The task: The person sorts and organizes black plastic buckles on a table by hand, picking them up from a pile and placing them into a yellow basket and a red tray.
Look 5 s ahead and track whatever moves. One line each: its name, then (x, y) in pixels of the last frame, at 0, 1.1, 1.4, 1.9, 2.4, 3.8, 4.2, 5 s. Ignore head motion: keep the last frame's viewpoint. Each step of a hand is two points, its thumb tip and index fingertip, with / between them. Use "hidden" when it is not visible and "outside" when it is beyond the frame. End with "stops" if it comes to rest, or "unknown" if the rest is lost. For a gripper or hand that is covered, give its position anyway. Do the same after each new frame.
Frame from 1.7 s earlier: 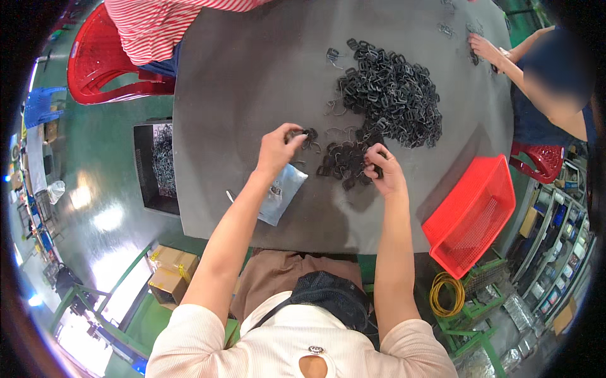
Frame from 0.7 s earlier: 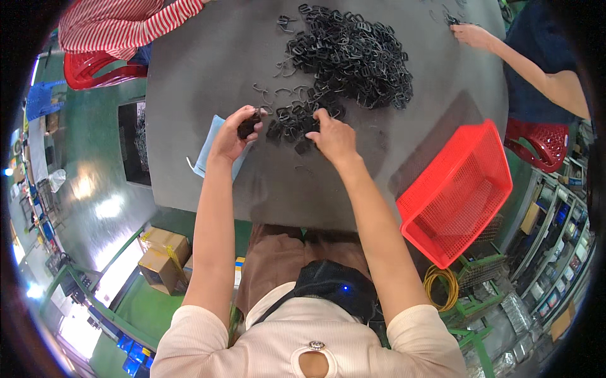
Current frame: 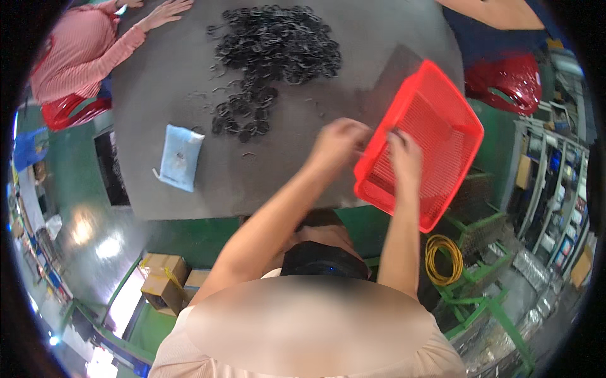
handful of black buckles: hidden (225, 100) (243, 93) (215, 115) (217, 100) (220, 116) (239, 102) hidden
handful of black buckles: hidden hidden (272, 104) (272, 96) (292, 104) (273, 117) (283, 89) (426, 159)
left hand: (363, 129)/(365, 129) (221, 96)/(229, 92) (249, 94)/(242, 88) (223, 98)/(222, 109) (215, 91)/(212, 107) (219, 110)/(217, 112) (241, 103)/(233, 103) (390, 142)/(383, 117)
right hand: (387, 134)/(389, 133) (278, 105)/(288, 104) (272, 107)/(280, 107) (265, 100)/(274, 95) (294, 102)/(302, 102) (277, 117)/(282, 118) (270, 92)/(278, 88) (417, 156)/(433, 151)

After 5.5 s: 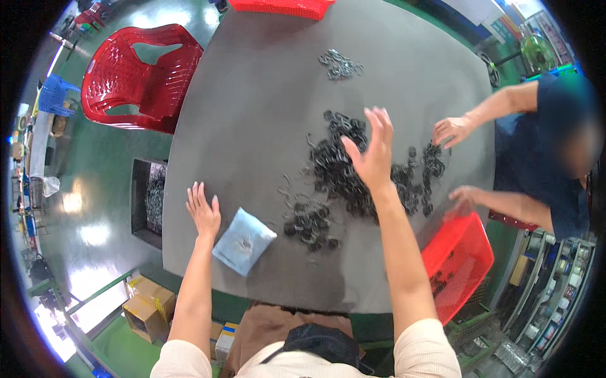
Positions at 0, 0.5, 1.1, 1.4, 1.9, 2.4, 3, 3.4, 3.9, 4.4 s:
light blue pouch: (244, 242) (244, 242) (251, 240) (255, 244) (210, 232) (202, 235) stops
bunch of grey plastic offcuts: (339, 65) (337, 67) (210, 154) hidden hidden hidden hidden hidden hidden hidden
handful of black buckles: hidden hidden hidden hidden hidden hidden (302, 222) (317, 206) (298, 222) (300, 225)
handful of black buckles: hidden hidden hidden hidden hidden hidden (361, 239) (349, 233) (346, 243) (333, 223)
left hand: (217, 199)/(204, 184) (220, 212)/(204, 195) (249, 246)/(238, 233) (253, 241)/(243, 231) (198, 235)/(191, 233) (309, 225)/(309, 210) (302, 225)/(309, 220) (321, 206)/(309, 204) (301, 219)/(297, 219) (312, 227)/(304, 220)
right hand: (348, 140)/(372, 114) (323, 73)/(330, 53) (214, 178)/(202, 168) (155, 222)/(152, 210) (262, 154)/(263, 146) (320, 247)/(330, 232) (364, 233)/(358, 230) (346, 236)/(349, 231) (346, 249)/(349, 246) (337, 225)/(339, 225)

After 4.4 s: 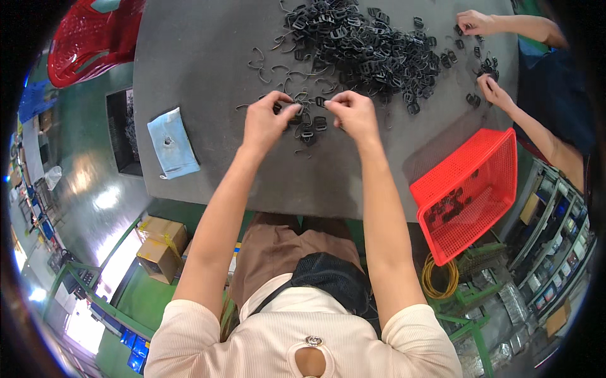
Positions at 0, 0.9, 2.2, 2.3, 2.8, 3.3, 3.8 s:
handful of black buckles: (281, 108) (284, 116) (240, 138) (246, 140) (377, 148) hidden hidden
handful of black buckles: (323, 102) (332, 124) (307, 142) (310, 142) (402, 179) hidden hidden
left hand: (297, 108)/(286, 102) (295, 117)/(283, 110) (244, 126)/(243, 126) (249, 128)/(248, 128) (399, 144)/(393, 141) (324, 131)/(314, 116) (290, 129)/(277, 122)
right hand: (328, 104)/(332, 105) (332, 129)/(335, 122) (306, 145)/(316, 141) (315, 145)/(320, 146) (408, 182)/(407, 180) (450, 183)/(467, 172) (326, 151)/(325, 137)

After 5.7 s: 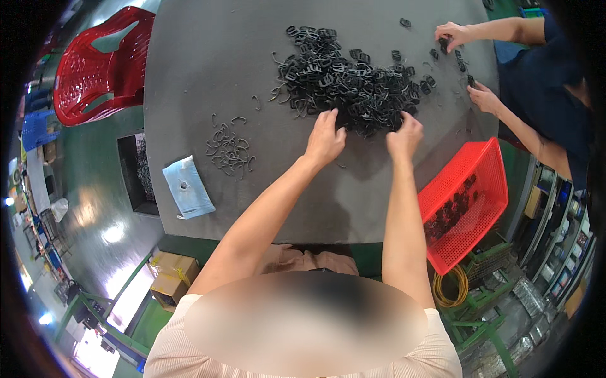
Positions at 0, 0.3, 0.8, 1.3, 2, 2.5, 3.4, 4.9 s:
clump of black buckles: (367, 118) (345, 133) (343, 145) hidden hidden hidden hidden hidden
handful of black buckles: hidden hidden hidden hidden (299, 119) (298, 140) (279, 144) (231, 201)
left hand: (343, 127)/(337, 110) (346, 124)/(335, 108) (296, 142)/(299, 142) (274, 154)/(267, 161) (304, 121)/(303, 118) (312, 120)/(312, 128) (279, 137)/(286, 132) (229, 189)/(238, 186)
right hand: (395, 132)/(405, 113) (346, 139)/(355, 125) (380, 155)/(385, 142) (354, 117)/(352, 112) (354, 155)/(358, 142) (366, 160)/(370, 146) (358, 132)/(351, 132) (304, 156)/(307, 144)

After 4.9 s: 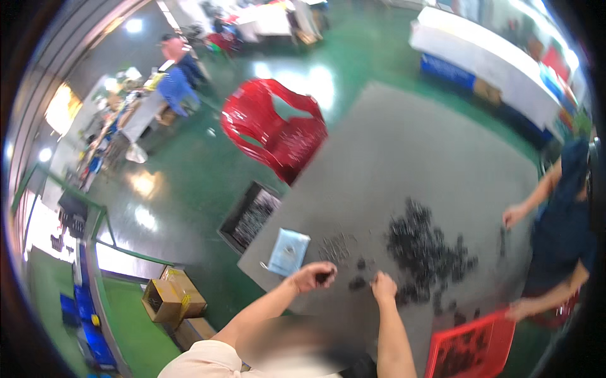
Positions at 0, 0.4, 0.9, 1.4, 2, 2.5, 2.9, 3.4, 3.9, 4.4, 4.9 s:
handful of black buckles: (323, 277) (323, 290) (332, 282) (341, 275) (357, 264) (347, 259) (366, 272) hidden hidden hidden hidden
handful of black buckles: hidden (363, 279) (370, 283) (392, 289) (377, 297) (350, 300) (419, 327) (464, 353) hidden hidden hidden
handful of black buckles: hidden hidden hidden hidden hidden hidden hidden hidden hidden (399, 312) (401, 278)
handful of black buckles: hidden hidden hidden hidden hidden hidden hidden hidden hidden (414, 297) (415, 312)
left hand: (328, 269)/(333, 271) (333, 277)/(334, 285) (342, 281)/(340, 281) (348, 280)/(343, 272) (361, 270)/(357, 259) (355, 264)/(352, 258) (364, 272)/(361, 270) (450, 328)/(450, 318) (412, 316)/(425, 304) (398, 315)/(401, 311) (407, 282)/(402, 273)
right hand: (370, 284)/(376, 277) (361, 275)/(369, 273) (365, 287)/(374, 282) (392, 278)/(388, 282) (370, 298)/(372, 298) (349, 303)/(355, 300) (416, 325)/(417, 326) (464, 349)/(474, 348) (432, 316)/(439, 306) (411, 296)/(419, 297) (416, 311)/(417, 313)

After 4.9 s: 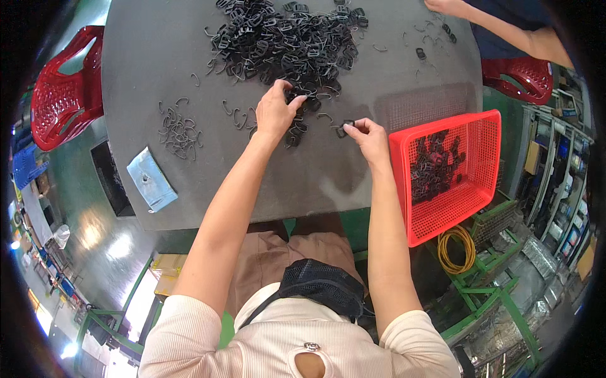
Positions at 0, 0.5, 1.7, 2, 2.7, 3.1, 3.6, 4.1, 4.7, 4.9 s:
handful of black buckles: (291, 95) (269, 105) (260, 96) (270, 97) (237, 112) (246, 89) (270, 108) (350, 125) hidden hidden
handful of black buckles: (345, 128) (344, 118) (355, 128) (357, 113) (364, 111) (299, 91) (299, 107) (403, 151) hidden hidden
left hand: (302, 95)/(288, 87) (266, 106)/(261, 108) (267, 94)/(257, 92) (284, 100)/(281, 103) (233, 106)/(236, 116) (250, 90)/(235, 86) (271, 108)/(268, 102) (361, 125)/(352, 122) (305, 132)/(300, 115) (268, 121)/(265, 114)
right hand: (345, 126)/(348, 126) (344, 117)/(348, 114) (352, 116)/(353, 120) (358, 97)/(354, 101) (365, 101)/(365, 100) (298, 93)/(307, 90) (297, 109)/(304, 103) (400, 150)/(407, 148) (352, 137)/(352, 126) (305, 104)/(310, 90)

